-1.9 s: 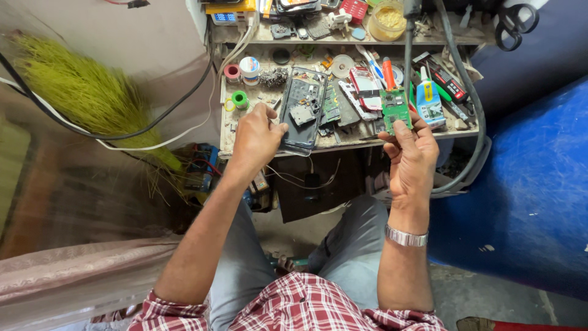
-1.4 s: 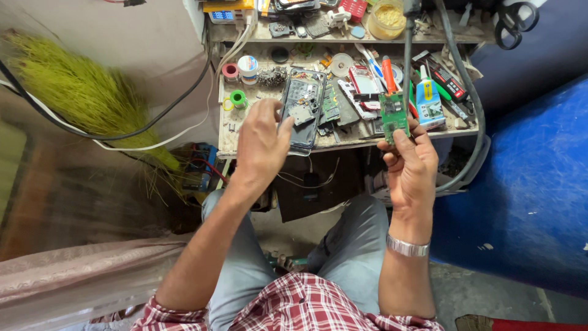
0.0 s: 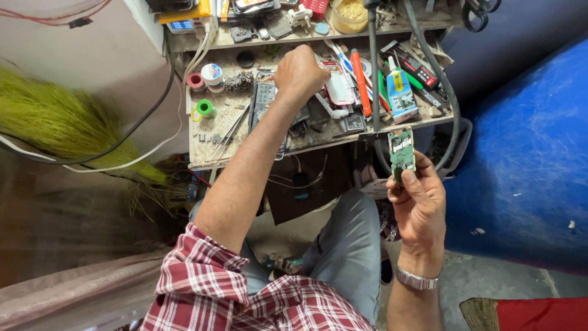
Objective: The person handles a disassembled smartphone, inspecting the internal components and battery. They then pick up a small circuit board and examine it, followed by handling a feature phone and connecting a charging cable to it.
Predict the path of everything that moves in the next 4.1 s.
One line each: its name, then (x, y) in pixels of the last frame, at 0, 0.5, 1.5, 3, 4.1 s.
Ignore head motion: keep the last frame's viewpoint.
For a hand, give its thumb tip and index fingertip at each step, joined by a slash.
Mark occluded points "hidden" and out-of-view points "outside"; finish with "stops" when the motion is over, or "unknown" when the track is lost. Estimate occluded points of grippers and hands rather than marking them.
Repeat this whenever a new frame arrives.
green circuit board: (401, 154) (399, 155) (286, 210) (279, 219) (275, 218)
red and white phone casing: (337, 85) (333, 56) (265, 204) (265, 212) (265, 214)
left hand: (325, 75)/(310, 67) (318, 44)/(321, 51) (228, 206)/(258, 179) (248, 206)/(257, 181) (243, 205)/(256, 184)
right hand: (408, 172)/(410, 154) (404, 174)/(406, 156) (294, 228)/(297, 209) (288, 234)/(292, 214) (280, 234)/(285, 208)

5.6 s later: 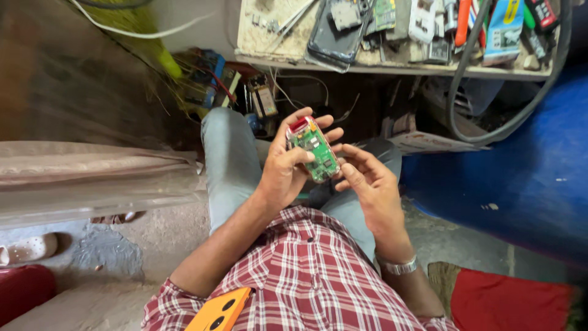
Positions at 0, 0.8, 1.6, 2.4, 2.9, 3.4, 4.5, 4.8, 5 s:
right hand: (344, 166)/(341, 148) (338, 171)/(335, 154) (339, 163)/(337, 155) (332, 162)/(325, 158) (329, 164)/(323, 163) (329, 163)/(324, 160) (312, 189)/(314, 178) stops

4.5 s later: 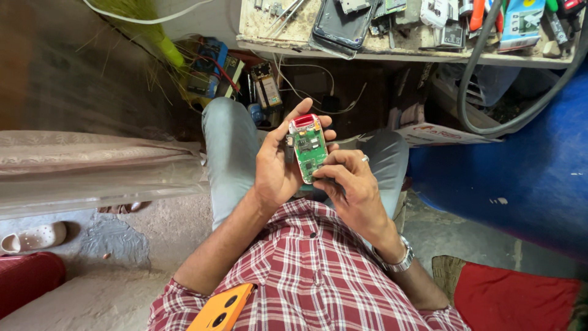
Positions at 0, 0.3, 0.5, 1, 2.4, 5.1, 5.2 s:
green circuit board: (310, 154) (309, 154) (309, 154) (310, 152) (312, 145) (308, 139) (311, 139)
red and white phone casing: (309, 148) (308, 149) (308, 149) (309, 147) (309, 140) (305, 133) (308, 133)
left hand: (284, 121)/(309, 100) (285, 122)/(309, 101) (284, 122)/(308, 102) (298, 153)/(308, 103) (308, 157)/(301, 104) (304, 143)/(295, 110) (301, 143)/(292, 106)
right hand: (315, 184)/(317, 173) (314, 186)/(318, 174) (315, 186)/(319, 174) (318, 181)/(319, 169) (324, 167)/(319, 155) unknown

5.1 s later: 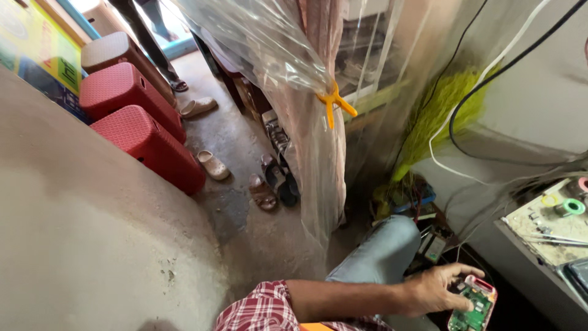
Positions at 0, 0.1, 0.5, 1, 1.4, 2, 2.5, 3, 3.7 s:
green circuit board: (473, 311) (478, 314) outside (493, 319) (490, 317) (497, 316) (497, 319) (502, 324) outside
red and white phone casing: (475, 304) (480, 308) (494, 327) (495, 312) (492, 312) (499, 312) (499, 315) (505, 320) outside
left hand: (471, 310)/(479, 282) (473, 308)/(480, 279) (450, 281)/(456, 263) (454, 286)/(461, 282) (469, 304)/(473, 301) (488, 298)/(484, 293) (487, 294)/(486, 296) (488, 289)/(486, 294) outside

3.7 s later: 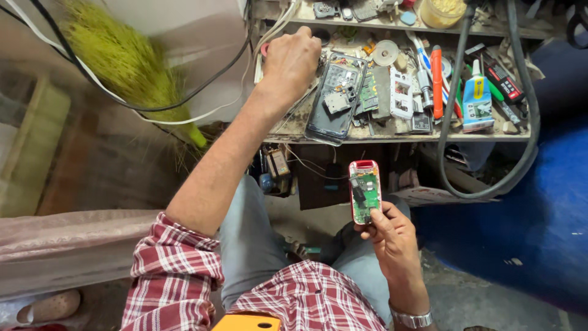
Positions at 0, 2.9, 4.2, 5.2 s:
green circuit board: (366, 196) hidden (411, 124) (411, 124)
red and white phone casing: (366, 191) hidden (405, 130) (405, 130)
blue-grey Nokia feature phone: hidden outside (277, 238) (285, 232)
left hand: (306, 55)/(310, 53) outside (262, 224)/(265, 204) (265, 213)/(272, 195)
right hand: (376, 212)/(367, 207) (359, 206)/(359, 191) (288, 244)/(275, 247) (296, 242)/(278, 238)

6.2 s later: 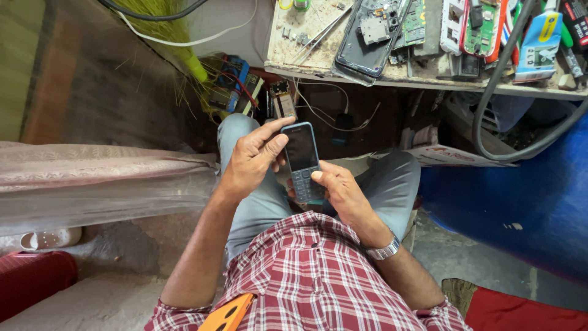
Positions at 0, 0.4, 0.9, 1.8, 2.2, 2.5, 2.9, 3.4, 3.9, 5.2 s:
blue-grey Nokia feature phone: (303, 162) (304, 164) (303, 163) (301, 174) (304, 171) (312, 177) (317, 188) (321, 197) (325, 200) (314, 200)
left hand: (285, 139)/(292, 121) (283, 141)/(292, 124) (282, 139)/(292, 123) (284, 157)/(298, 151) (306, 178)/(303, 159) (311, 184)/(311, 166) (318, 196)/(317, 181) (317, 200)/(322, 187) (322, 203)/(328, 192) (301, 177)/(330, 177)
right hand: (315, 173)/(296, 170) (314, 172)/(294, 170) (313, 174)/(294, 171) (316, 187)/(308, 171) (322, 177)/(327, 163) (321, 178)/(316, 163) (327, 193)/(321, 179) (334, 208)/(331, 195) (332, 215)/(334, 205) (309, 222)/(310, 206)

